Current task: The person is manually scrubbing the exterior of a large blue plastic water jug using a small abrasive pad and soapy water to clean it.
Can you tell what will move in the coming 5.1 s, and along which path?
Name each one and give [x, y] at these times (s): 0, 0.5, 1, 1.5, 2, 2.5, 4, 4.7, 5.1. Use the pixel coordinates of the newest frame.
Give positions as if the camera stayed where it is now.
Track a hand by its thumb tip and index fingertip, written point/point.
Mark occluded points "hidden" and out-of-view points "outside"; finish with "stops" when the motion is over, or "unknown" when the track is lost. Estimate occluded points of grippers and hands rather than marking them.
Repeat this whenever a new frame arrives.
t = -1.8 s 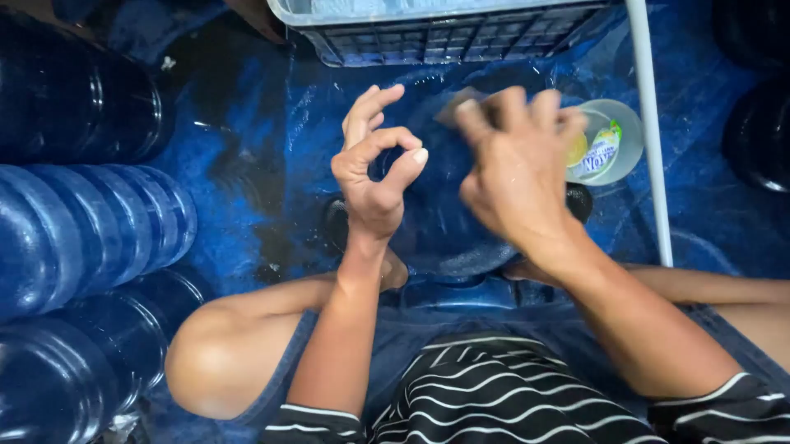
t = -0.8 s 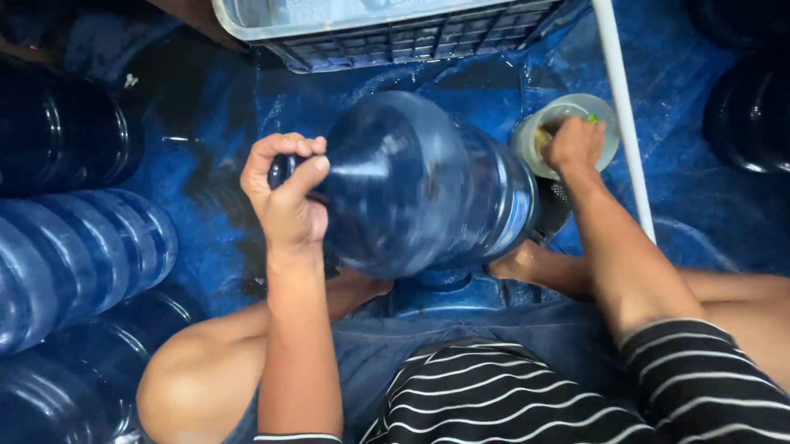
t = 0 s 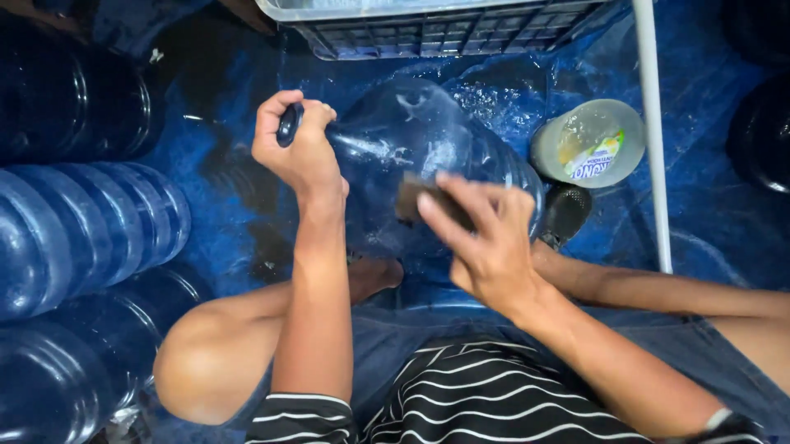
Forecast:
large blue water jug: [413, 170] [409, 171] [408, 166] [408, 168] [409, 169] [425, 180] [434, 175] [448, 188] [451, 172]
small brown scrub brush: [430, 203] [466, 186] [425, 205] [449, 213] [473, 205] [441, 192] [492, 154] [460, 147] [449, 221]
left hand: [330, 109]/[303, 95] [324, 107]/[316, 102] [323, 112]/[302, 104] [322, 116]/[301, 108] [322, 116]/[302, 110] [389, 147]/[370, 133] [376, 114]/[371, 101] [418, 124]/[408, 129] [394, 111]/[390, 113]
right hand: [452, 241]/[417, 206] [495, 210]/[474, 181] [448, 234]/[421, 209] [476, 241]/[449, 215] [491, 234]/[470, 207] [482, 220]/[440, 191] [513, 193]/[489, 148] [459, 203]/[461, 144] [475, 276]/[449, 219]

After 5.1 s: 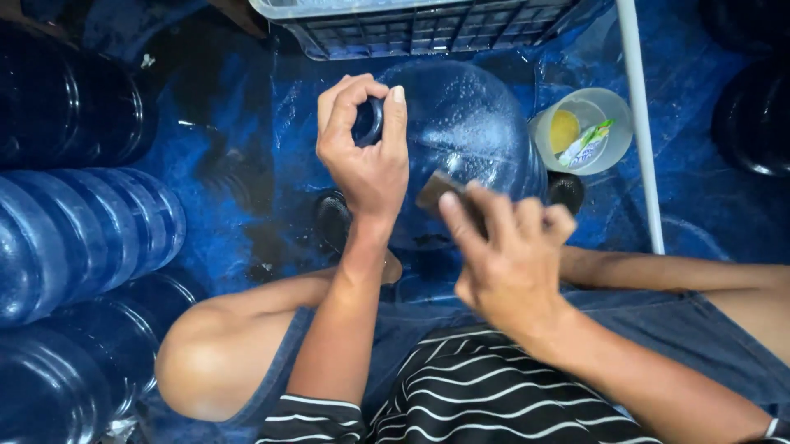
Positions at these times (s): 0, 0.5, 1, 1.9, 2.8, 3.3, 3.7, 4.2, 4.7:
large blue water jug: [451, 150] [441, 162] [431, 167] [418, 163] [418, 183] [412, 174] [412, 172] [415, 167] [436, 186]
small brown scrub brush: [449, 201] [483, 155] [499, 201] [458, 192] [463, 218] [496, 177] [462, 205] [440, 240] [487, 125]
left hand: [393, 90]/[389, 94] [393, 106]/[395, 104] [375, 105]/[364, 97] [357, 98]/[351, 93] [386, 138]/[367, 131] [365, 118]/[345, 110] [358, 112]/[349, 105] [350, 109]/[341, 102] [389, 127]/[383, 130]
right hand: [477, 255]/[450, 199] [516, 216]/[484, 153] [513, 221]/[499, 200] [483, 228]/[466, 192] [507, 265]/[465, 215] [512, 206]/[496, 177] [493, 232]/[474, 203] [467, 271]/[443, 250] [517, 160]/[482, 113]

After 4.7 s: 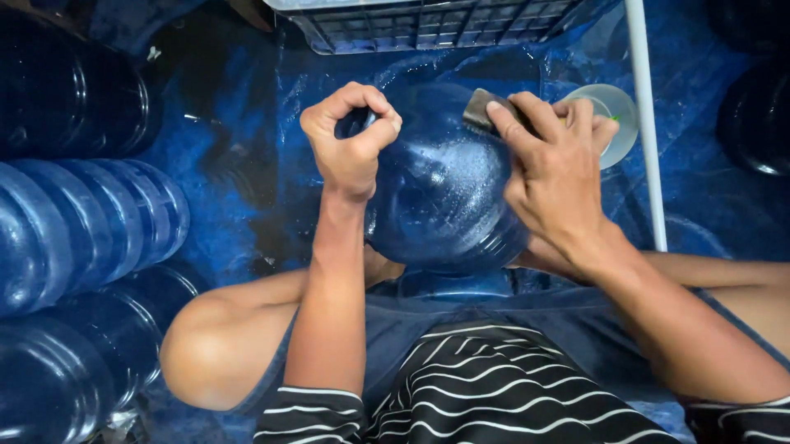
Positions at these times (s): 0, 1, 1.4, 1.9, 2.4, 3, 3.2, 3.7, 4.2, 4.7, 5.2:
large blue water jug: [442, 176] [456, 167] [446, 155] [432, 166] [426, 168] [421, 159] [424, 160] [431, 167] [444, 176] [461, 176] [449, 171]
small brown scrub brush: [494, 116] [419, 130] [442, 193] [506, 157] [492, 153] [483, 197] [462, 152] [438, 214] [497, 125] [435, 138] [494, 113]
left hand: [396, 118]/[390, 120] [403, 98]/[403, 108] [382, 81]/[341, 69] [389, 80]/[355, 82] [378, 105]/[358, 93] [379, 108]/[358, 92] [390, 111]/[373, 95] [396, 127]/[378, 108] [423, 138]/[405, 121] [423, 119]/[408, 117] [413, 100]/[381, 86]
right hand: [523, 152]/[489, 104] [413, 169]/[426, 114] [485, 236]/[443, 188] [528, 189]/[518, 156] [517, 189]/[496, 155] [508, 236]/[478, 199] [500, 201]/[465, 152] [494, 238]/[432, 212] [532, 158]/[496, 122] [420, 182]/[443, 127] [504, 167]/[499, 108]

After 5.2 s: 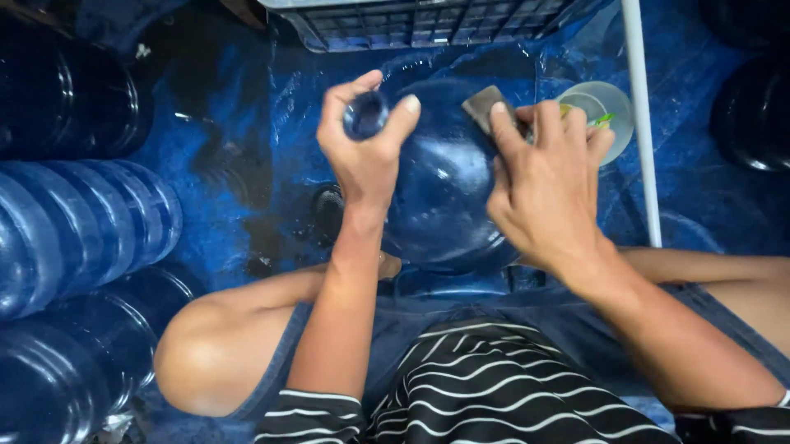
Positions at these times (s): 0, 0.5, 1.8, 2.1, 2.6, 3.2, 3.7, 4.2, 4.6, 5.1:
large blue water jug: [447, 173] [417, 162] [405, 169] [428, 168] [438, 173] [414, 175] [432, 171] [428, 173] [416, 170] [416, 167]
small brown scrub brush: [491, 113] [440, 214] [460, 217] [427, 225] [475, 156] [494, 194] [482, 190] [453, 215] [499, 192] [456, 212]
left hand: [409, 100]/[377, 87] [363, 91]/[335, 79] [357, 104]/[329, 91] [389, 112]/[368, 92] [406, 103]/[391, 96] [383, 128]/[361, 107] [401, 146]/[373, 125] [403, 151]/[378, 134] [384, 147]/[355, 124] [386, 141]/[359, 118]
right hand: [502, 168]/[497, 109] [478, 245]/[440, 221] [478, 238]/[467, 212] [483, 280]/[430, 223] [507, 187]/[481, 151] [512, 219]/[492, 194] [517, 251]/[487, 189] [509, 263]/[457, 215] [519, 211]/[499, 193] [480, 251]/[462, 214]

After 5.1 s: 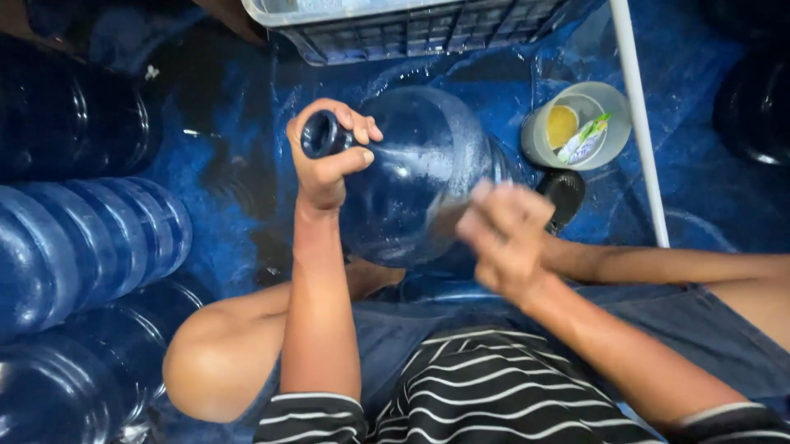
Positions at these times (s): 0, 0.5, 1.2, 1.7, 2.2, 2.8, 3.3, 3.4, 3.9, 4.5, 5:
large blue water jug: [410, 176] [426, 189] [439, 182] [434, 181] [438, 181] [430, 172] [434, 158] [429, 156] [423, 160] [416, 158] [424, 165]
small brown scrub brush: [451, 218] [442, 177] [408, 158] [447, 115] [441, 133] [569, 122] [539, 117] [494, 126] [427, 194] [495, 151] [461, 160]
left hand: [380, 152]/[353, 132] [400, 162]/[382, 142] [390, 142]/[377, 136] [394, 141]/[377, 135] [396, 129]/[375, 124] [367, 110]/[339, 98] [374, 111]/[345, 106] [373, 110]/[344, 104] [359, 112]/[338, 104] [360, 115]/[348, 105] [383, 130]/[363, 113]
right hand: [476, 256]/[457, 221] [478, 223]/[441, 181] [400, 206]/[410, 149] [463, 162]/[447, 111] [487, 171]/[442, 127] [577, 127]/[580, 127] [548, 144]/[559, 101] [507, 155]/[507, 119] [465, 236]/[430, 200] [520, 184]/[506, 153] [496, 203]/[465, 159]

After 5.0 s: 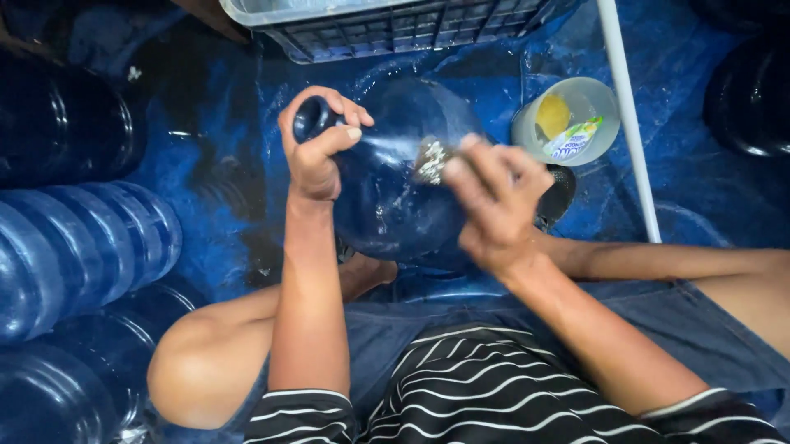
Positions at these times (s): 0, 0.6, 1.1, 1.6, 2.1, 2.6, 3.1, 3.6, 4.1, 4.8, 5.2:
large blue water jug: [405, 168] [406, 178] [401, 180] [402, 178] [402, 186] [411, 190] [402, 185] [399, 187] [402, 188] [409, 196] [409, 205]
small brown scrub brush: [441, 164] [444, 225] [482, 164] [428, 208] [458, 202] [463, 118] [454, 223] [468, 207] [490, 188] [450, 137] [383, 133]
left hand: [362, 133]/[341, 116] [359, 148]/[340, 126] [356, 151]/[339, 129] [353, 153]/[339, 129] [358, 164]/[345, 138] [360, 165]/[347, 139] [353, 166]/[342, 140] [350, 167]/[338, 141] [360, 167]/[347, 142] [383, 168]/[376, 144] [379, 179]/[371, 156]
right hand: [476, 208]/[444, 163] [489, 271]/[454, 222] [506, 190]/[486, 166] [460, 249]/[433, 209] [496, 214]/[463, 198] [488, 133]/[467, 110] [474, 237]/[458, 224] [492, 220]/[479, 201] [501, 209]/[494, 195] [468, 182]/[458, 143] [397, 169]/[397, 142]

